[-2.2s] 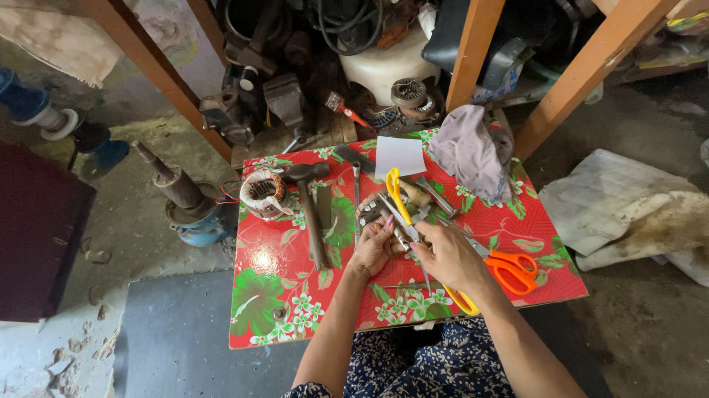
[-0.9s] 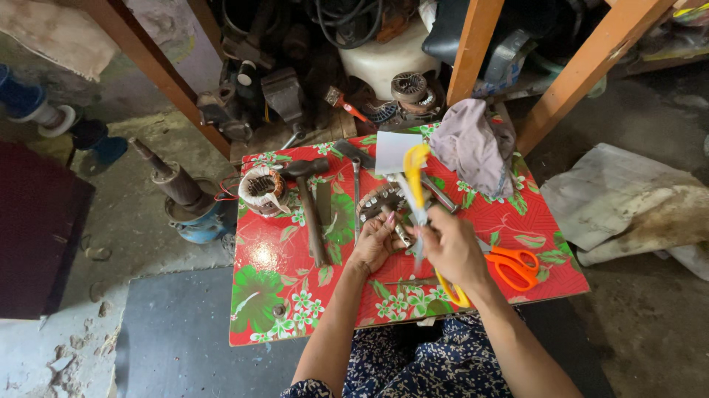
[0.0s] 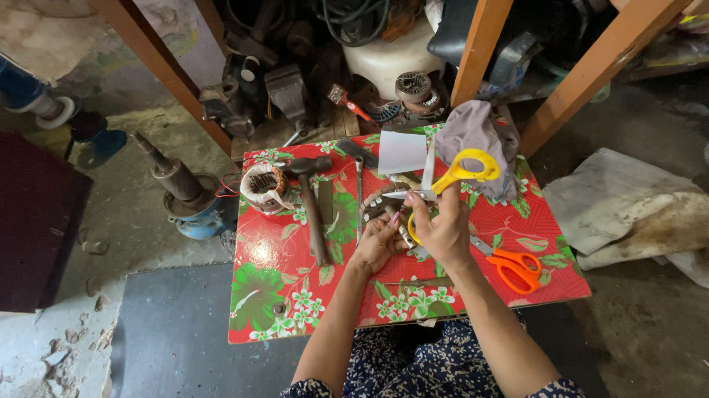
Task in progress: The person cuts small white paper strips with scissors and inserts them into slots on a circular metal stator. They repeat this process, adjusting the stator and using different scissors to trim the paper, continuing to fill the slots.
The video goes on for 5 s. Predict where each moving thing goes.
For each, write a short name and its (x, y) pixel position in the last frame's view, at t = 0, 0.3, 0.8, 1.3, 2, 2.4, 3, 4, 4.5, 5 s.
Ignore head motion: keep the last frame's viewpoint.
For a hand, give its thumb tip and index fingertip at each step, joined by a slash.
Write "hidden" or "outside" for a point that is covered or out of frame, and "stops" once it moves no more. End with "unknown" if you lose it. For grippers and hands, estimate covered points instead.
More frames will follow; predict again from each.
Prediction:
yellow-handled scissors: (428, 195) (422, 193) (404, 169) (384, 160) (414, 145) (454, 177) (450, 193) (451, 193) (452, 193) (445, 190)
left hand: (395, 217)/(404, 218) (394, 217)/(404, 219) (394, 218)/(404, 219) (393, 218)/(402, 220) (391, 220)/(399, 222) (389, 217)/(399, 222) (392, 211)/(392, 221) (374, 216)/(381, 204) (379, 213)/(383, 199) (370, 209)/(377, 197)
right hand: (416, 195)/(428, 180) (411, 195)/(425, 181) (394, 177)/(405, 163) (376, 168)/(385, 157) (411, 160)/(414, 149) (457, 182)/(461, 172) (445, 210)/(448, 202) (452, 211)/(454, 205) (451, 209)/(454, 206) (426, 229)/(430, 228)

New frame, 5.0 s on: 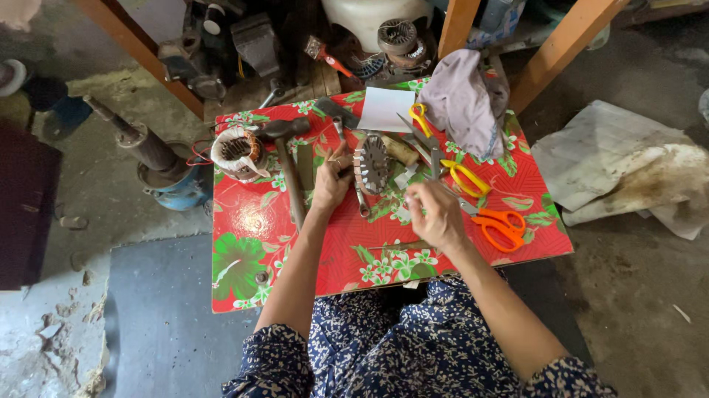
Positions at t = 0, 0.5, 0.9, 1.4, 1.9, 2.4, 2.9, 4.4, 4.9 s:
small white paper strip: (405, 208) (403, 215) (402, 218) (395, 186) (392, 197) (386, 200) (380, 202) (364, 198) (358, 164)
left hand: (351, 173)/(357, 160) (356, 172)/(361, 157) (355, 176)/(358, 153) (383, 215)/(379, 200) (391, 208)/(387, 193) (385, 204)/(383, 192) (378, 203)/(378, 202) (356, 199)/(363, 206) (343, 183)/(339, 153)
right hand: (406, 193)/(410, 191) (406, 221)/(413, 207) (414, 224)/(414, 214) (394, 190)/(394, 186) (394, 197)/(391, 189) (391, 200)/(390, 198) (385, 211)/(384, 206) (374, 202)/(372, 200) (364, 162)/(362, 158)

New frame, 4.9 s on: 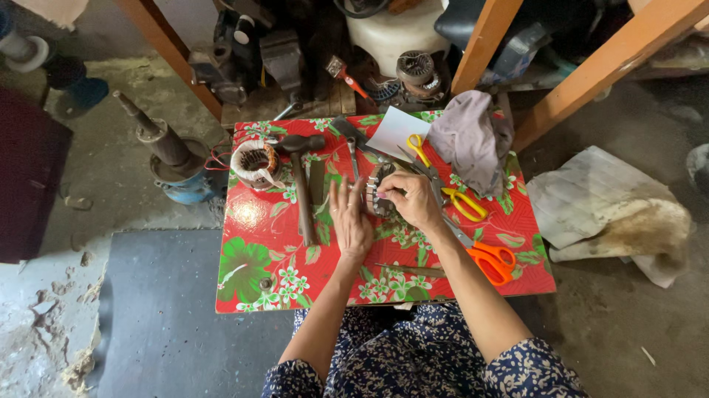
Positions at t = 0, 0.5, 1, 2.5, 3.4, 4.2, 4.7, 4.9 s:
left hand: (359, 208)/(359, 180) (370, 204)/(370, 183) stops

